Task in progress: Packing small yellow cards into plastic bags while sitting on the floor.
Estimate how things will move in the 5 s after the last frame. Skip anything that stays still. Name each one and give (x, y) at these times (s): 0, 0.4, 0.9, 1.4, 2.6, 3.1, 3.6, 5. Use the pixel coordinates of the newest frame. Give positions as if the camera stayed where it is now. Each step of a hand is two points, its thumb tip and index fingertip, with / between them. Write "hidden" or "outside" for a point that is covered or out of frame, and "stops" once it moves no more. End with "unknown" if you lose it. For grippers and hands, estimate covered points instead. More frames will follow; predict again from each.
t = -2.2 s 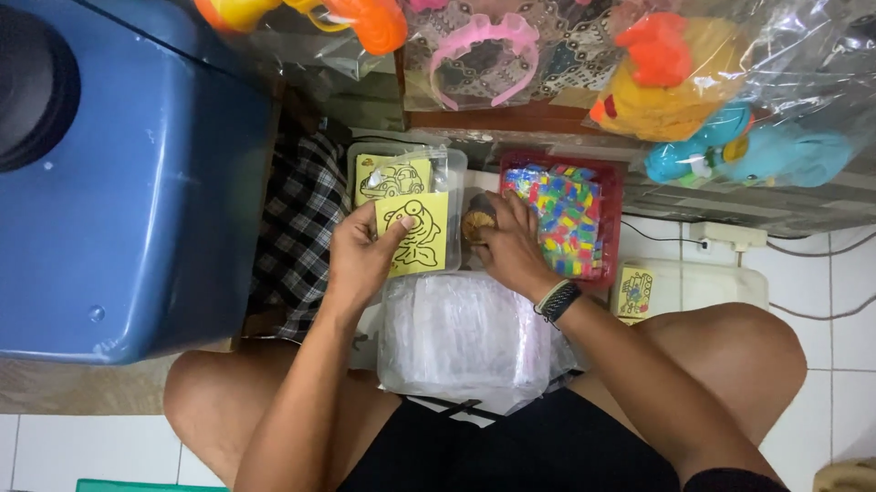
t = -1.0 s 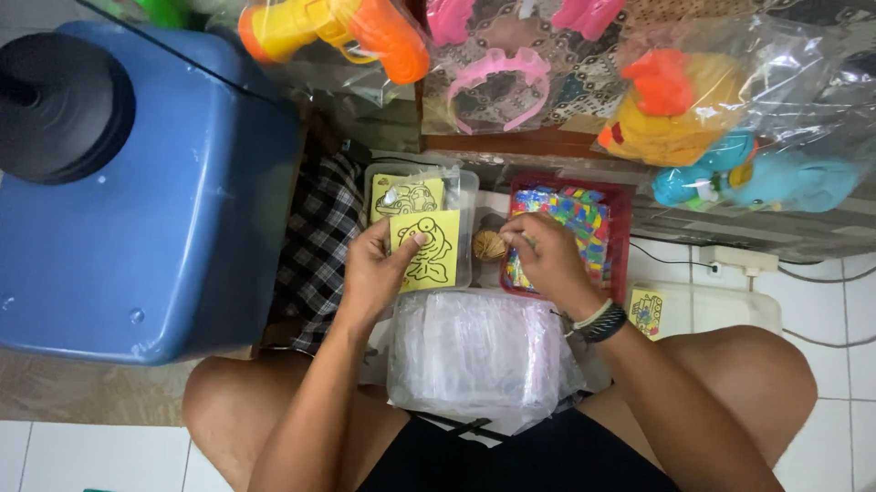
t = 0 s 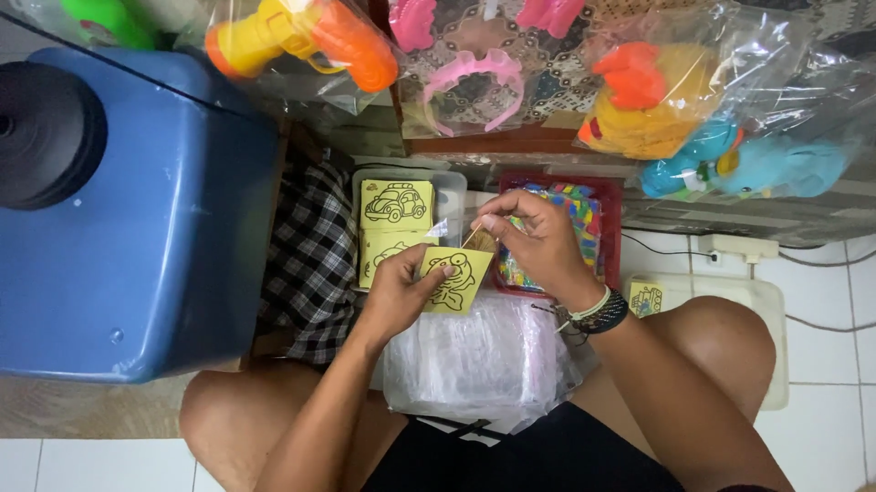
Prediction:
yellow fish card in clear plastic bag: (453, 277) (451, 279) (433, 264) (429, 264) (445, 271) (448, 273) (449, 279) (455, 261)
multicolored strip packet: hidden hidden hidden hidden (467, 270) (481, 221) (460, 257) (439, 276)
left hand: (447, 276)/(448, 271) (449, 274)/(449, 267) (426, 255)/(427, 236) (421, 254)/(424, 234) (437, 265)/(439, 254) (444, 271)/(436, 270) (449, 277)/(451, 257) (430, 257)/(415, 233)
right hand: (479, 220)/(475, 214) (464, 245)/(460, 238) (536, 222)/(536, 212) (549, 257)/(538, 244) (469, 263)/(477, 270) (493, 215)/(490, 215) (465, 252)/(457, 241) (480, 213)/(476, 229)

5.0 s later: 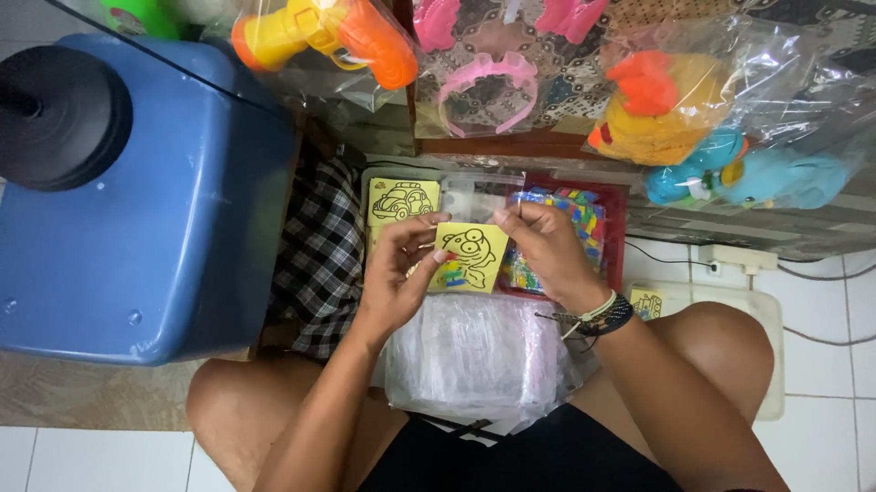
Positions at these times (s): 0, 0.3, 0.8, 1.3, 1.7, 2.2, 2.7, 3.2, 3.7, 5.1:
yellow fish card in clear plastic bag: (467, 257) (459, 260) (454, 255) (460, 248) (463, 253) (460, 240) (470, 231) (736, 209) (792, 360) hidden
multicolored strip packet: (450, 271) (442, 277) (440, 270) (455, 261) (451, 271) (450, 260) (466, 252) (697, 227) (766, 360) hidden
left hand: (442, 252)/(429, 228) (444, 249)/(451, 228) (435, 247)/(440, 226) (430, 239)/(430, 239) (441, 247)/(436, 253) (438, 242)/(433, 242) (439, 250)/(436, 244) (496, 342)/(500, 316) (478, 347)/(479, 321) (473, 288)/(485, 259)
right hand: (493, 210)/(488, 226) (484, 223)/(488, 198) (481, 242)/(472, 229) (486, 233)/(487, 232) (492, 223)/(489, 224) (480, 237)/(480, 233) (495, 230)/(500, 226) (777, 220)/(786, 220) (807, 378)/(809, 378) (740, 226)/(728, 215)

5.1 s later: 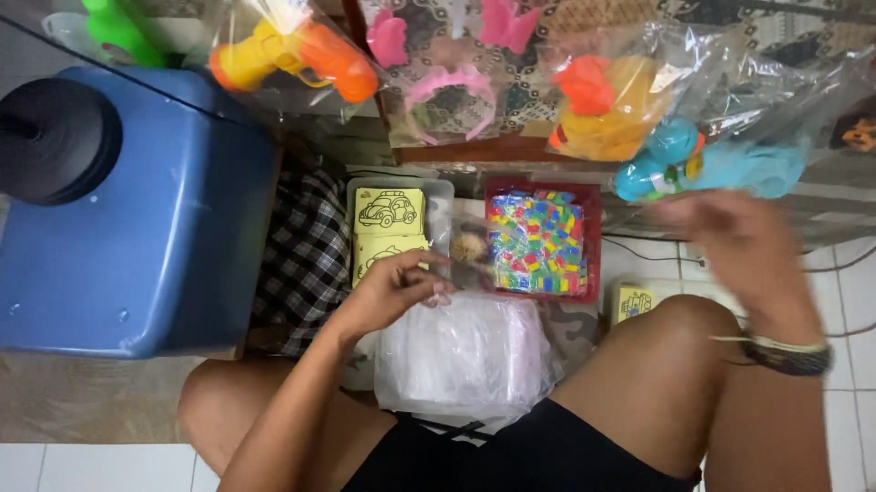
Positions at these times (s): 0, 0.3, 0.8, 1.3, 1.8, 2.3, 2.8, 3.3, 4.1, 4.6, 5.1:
small clear plastic bag: (463, 249) (441, 236) (441, 239) (442, 246) (432, 244) (441, 240) (442, 239) (450, 230) (450, 230) (448, 235) (453, 252)
left hand: (438, 288)/(449, 260) (427, 275)/(430, 242) (435, 265)/(440, 251) (432, 272)/(435, 258) (469, 309)/(435, 243) (436, 272)/(443, 244) (434, 266)/(442, 244) (437, 262)/(446, 246) (437, 258)/(446, 243) (436, 262)/(445, 245) (444, 267)/(450, 248)
right hand: (677, 216)/(666, 206) (463, 240)/(467, 219) (450, 246)/(454, 214) (440, 268)/(445, 244) (439, 254)/(443, 268) (446, 269)/(445, 248) (460, 242)/(461, 235) (466, 236)/(468, 230) (467, 236)/(470, 231) (467, 238)/(468, 233) (452, 254)/(454, 252)

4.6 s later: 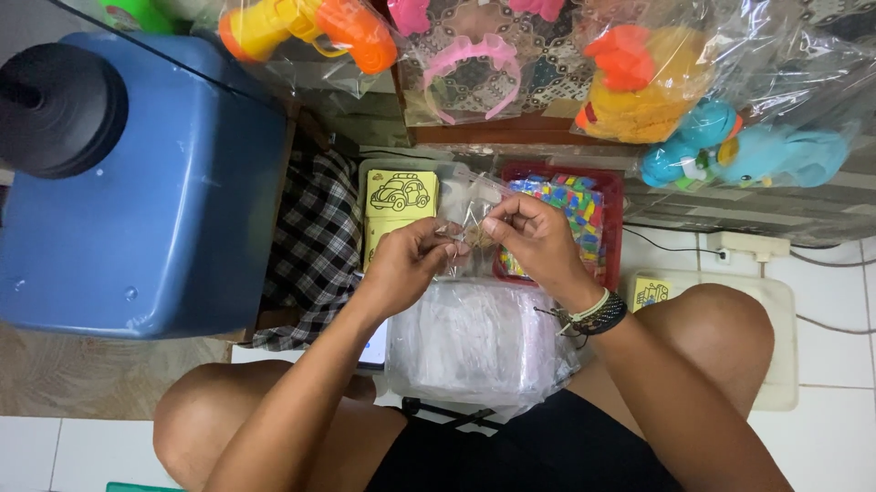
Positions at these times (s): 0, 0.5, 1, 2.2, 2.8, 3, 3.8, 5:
small clear plastic bag: (467, 221) (472, 240) (380, 190) (369, 170) (437, 213) (455, 227) (458, 252) (466, 254)
yellow card with toothy fish drawing: (382, 235) (382, 235) (382, 235) (396, 244) (476, 140) (474, 157) (465, 180) (457, 202)
left hand: (454, 251)/(463, 232) (461, 256)/(468, 235) (394, 207)/(394, 191) (375, 189)/(376, 175) (428, 224)/(430, 211) (440, 240)/(447, 226) (449, 254)/(461, 239) (458, 268)/(467, 257)
right hand: (488, 225)/(489, 220) (472, 242)/(474, 240) (485, 231)/(475, 221) (443, 243)/(440, 230) (557, 155)/(553, 164) (537, 165)/(538, 177) (532, 169)/(526, 177) (513, 180)/(491, 167)

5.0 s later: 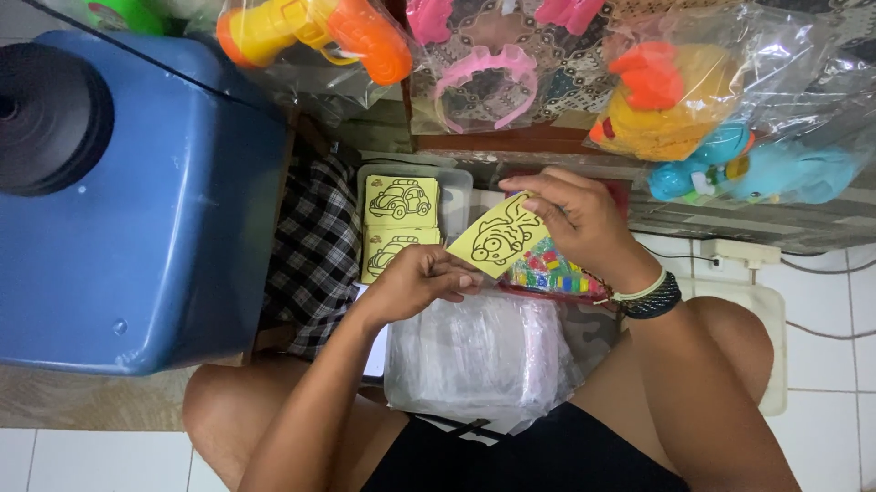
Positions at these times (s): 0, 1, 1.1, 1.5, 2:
small clear plastic bag: (472, 267) (456, 264) (454, 265) (467, 251) (461, 257)
yellow card with toothy fish drawing: (498, 236) (453, 275) (451, 277) (465, 262) (460, 269)
left hand: (465, 281)/(473, 270) (456, 266)/(461, 256) (456, 263)/(461, 250) (459, 268)/(461, 262) (457, 268)/(454, 270)
right hand: (529, 197)/(506, 183) (473, 259)/(466, 239) (473, 263)/(467, 247) (490, 229)/(484, 224) (482, 234)/(478, 233)

